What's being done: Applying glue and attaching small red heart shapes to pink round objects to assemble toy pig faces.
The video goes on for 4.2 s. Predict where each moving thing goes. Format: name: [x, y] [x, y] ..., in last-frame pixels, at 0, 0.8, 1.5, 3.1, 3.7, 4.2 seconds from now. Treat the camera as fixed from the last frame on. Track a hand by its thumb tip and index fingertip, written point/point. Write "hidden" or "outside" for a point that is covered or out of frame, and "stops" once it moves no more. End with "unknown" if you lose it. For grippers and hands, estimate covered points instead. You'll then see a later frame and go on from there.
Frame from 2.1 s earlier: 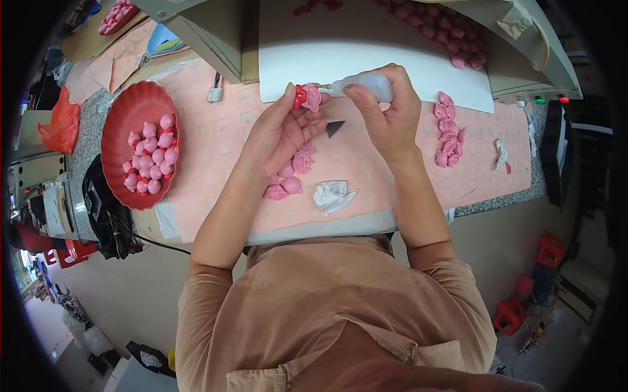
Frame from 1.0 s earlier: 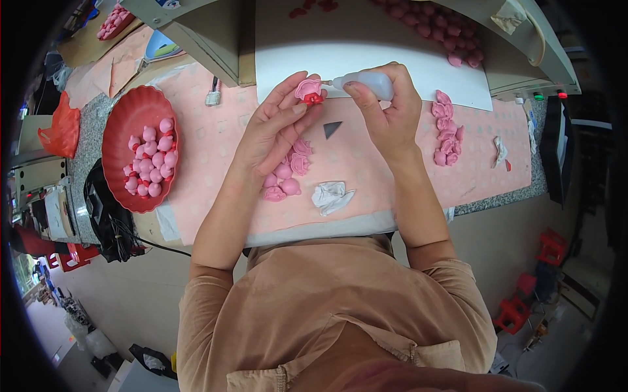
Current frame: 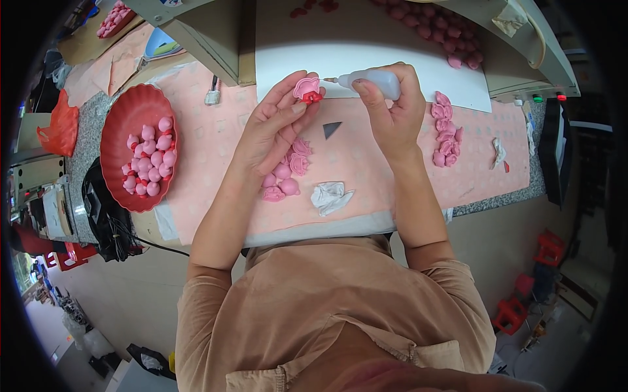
translucent glue bottle: [372, 82] [367, 86] [370, 88] [434, 172] [404, 146] [384, 138]
pink toy half with red feet: [307, 89] [305, 87] [306, 87] [288, 86] [340, 122] [342, 126]
rounded pink toy shell: [440, 159] [440, 159] [440, 159] [424, 160] [372, 132] [347, 126]
right hand: [354, 82]/[370, 78] [345, 89]/[365, 83] [352, 88]/[369, 83] [424, 166]/[432, 155] [372, 146]/[375, 121] [354, 136]/[352, 112]

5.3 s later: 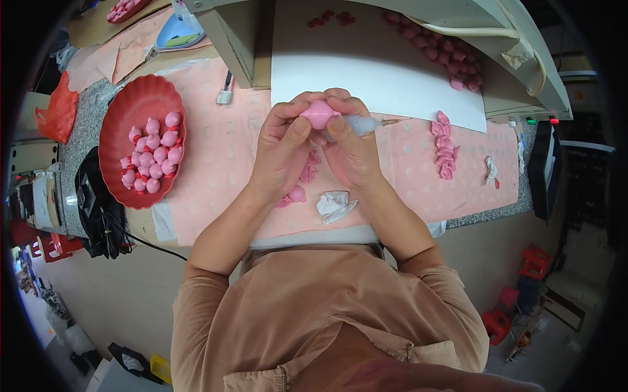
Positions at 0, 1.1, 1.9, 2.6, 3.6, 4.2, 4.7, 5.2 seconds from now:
translucent glue bottle: [357, 125] [362, 128] [353, 126] [358, 119] [348, 124] [335, 119] [334, 127] [347, 129]
pink toy half with red feet: [317, 117] [317, 119] [317, 113] [317, 100] [319, 107] [322, 97] [315, 105] [334, 104]
rounded pink toy shell: [320, 114] [321, 116] [321, 111] [319, 106] [315, 111] [313, 100] [306, 110] [322, 111]
left hand: [298, 122]/[304, 105] [298, 126]/[304, 108] [304, 121]/[306, 104] [314, 118]/[310, 89] [314, 120]/[312, 96] [318, 112]/[311, 91] [309, 121]/[305, 98] [325, 115]/[327, 97]
right hand: [333, 122]/[333, 104] [333, 124]/[334, 111] [312, 127]/[320, 100] [326, 112]/[321, 83] [327, 116]/[322, 95] [334, 105]/[321, 88] [321, 115]/[316, 95] [341, 112]/[334, 92]

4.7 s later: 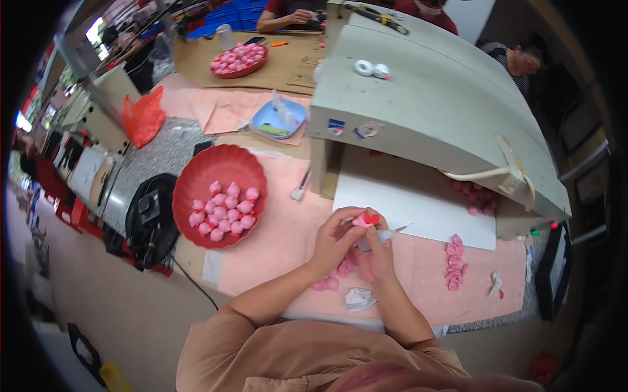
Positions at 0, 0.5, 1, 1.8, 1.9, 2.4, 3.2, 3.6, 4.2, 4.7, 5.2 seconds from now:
pink toy half with red feet: [367, 220] [380, 222] [365, 221] [364, 225] [372, 224] stops
rounded pink toy shell: [362, 221] [375, 224] [361, 222] [360, 226] [367, 226] stops
left hand: [360, 230]/[362, 213] [372, 228]/[376, 215] [359, 226]/[360, 214] [359, 230]/[361, 218] [365, 229]/[368, 217] stops
right hand: [369, 228]/[368, 212] [383, 228]/[382, 213] [372, 229]/[369, 215] [366, 234]/[369, 219] [375, 231]/[376, 216] stops

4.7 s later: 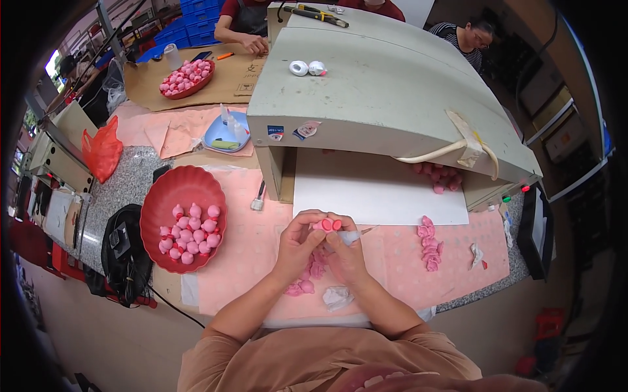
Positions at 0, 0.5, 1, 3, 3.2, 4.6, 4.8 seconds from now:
translucent glue bottle: [347, 237] [348, 237] [348, 231] [349, 240] [362, 248] [333, 155] [374, 174]
hollow pink toy half: hidden hidden hidden [320, 232] [320, 232] [319, 220] [305, 206]
cluster of small red pieces: hidden hidden [338, 156] [338, 156] [338, 156] [319, 165] [344, 175]
left hand: [321, 232]/[323, 220] [323, 232]/[323, 218] [318, 223]/[322, 209] [209, 225]/[200, 214] [205, 225]/[200, 212] [323, 222]/[316, 221] [302, 201]/[304, 199]
right hand: [332, 234]/[330, 218] [332, 233]/[332, 217] [326, 226]/[328, 207] [327, 233]/[324, 219] [338, 245]/[334, 230] [321, 161]/[321, 164] [355, 175]/[355, 168]

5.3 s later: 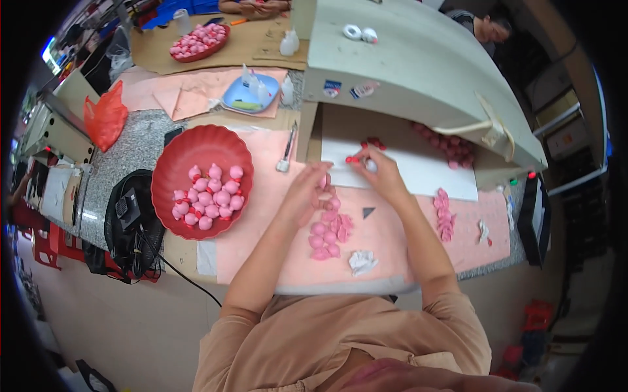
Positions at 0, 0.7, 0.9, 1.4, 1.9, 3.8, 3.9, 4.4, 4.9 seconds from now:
translucent glue bottle: [370, 166] [379, 180] [380, 182] [361, 188] [363, 189] [365, 193] [364, 196] [368, 185] [395, 178]
hollow pink toy half: [324, 180] [332, 189] [324, 173] [333, 178] [339, 184] [352, 174] [352, 177] [324, 160] [347, 181]
small red toy feet piece: [352, 160] [357, 175] [363, 173] [344, 183] [347, 183] [357, 182] [356, 186] [319, 167] [343, 180]
left hand: [325, 167]/[331, 165] [331, 173]/[339, 176] [319, 160]/[333, 159] [329, 177]/[328, 172] [337, 180]/[328, 185] [347, 187]/[347, 161] [350, 192]/[352, 167] [305, 155]/[322, 147] [330, 170]/[347, 171]
right hand: [357, 167]/[359, 159] [359, 176]/[355, 167] [365, 172]/[359, 161] [342, 185]/[338, 179] [345, 187]/[339, 184] [362, 178]/[352, 179] [362, 180]/[351, 182] [358, 192]/[360, 181] [393, 177]/[395, 173]

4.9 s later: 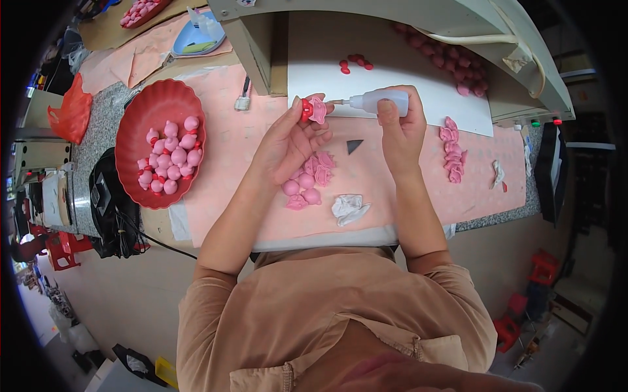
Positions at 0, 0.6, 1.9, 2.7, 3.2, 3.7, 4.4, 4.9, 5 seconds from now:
small red toy feet piece: [305, 110] [310, 111] [311, 113] [309, 112] [321, 115] [322, 111] [319, 109] stops
left hand: [294, 100]/[320, 97] [300, 100]/[323, 102] [300, 102]/[325, 108] [299, 102]/[322, 104] [308, 108]/[323, 95] [312, 114]/[313, 87] [308, 112]/[309, 85] stops
right hand: [376, 100]/[381, 96] [360, 104]/[371, 101] unknown

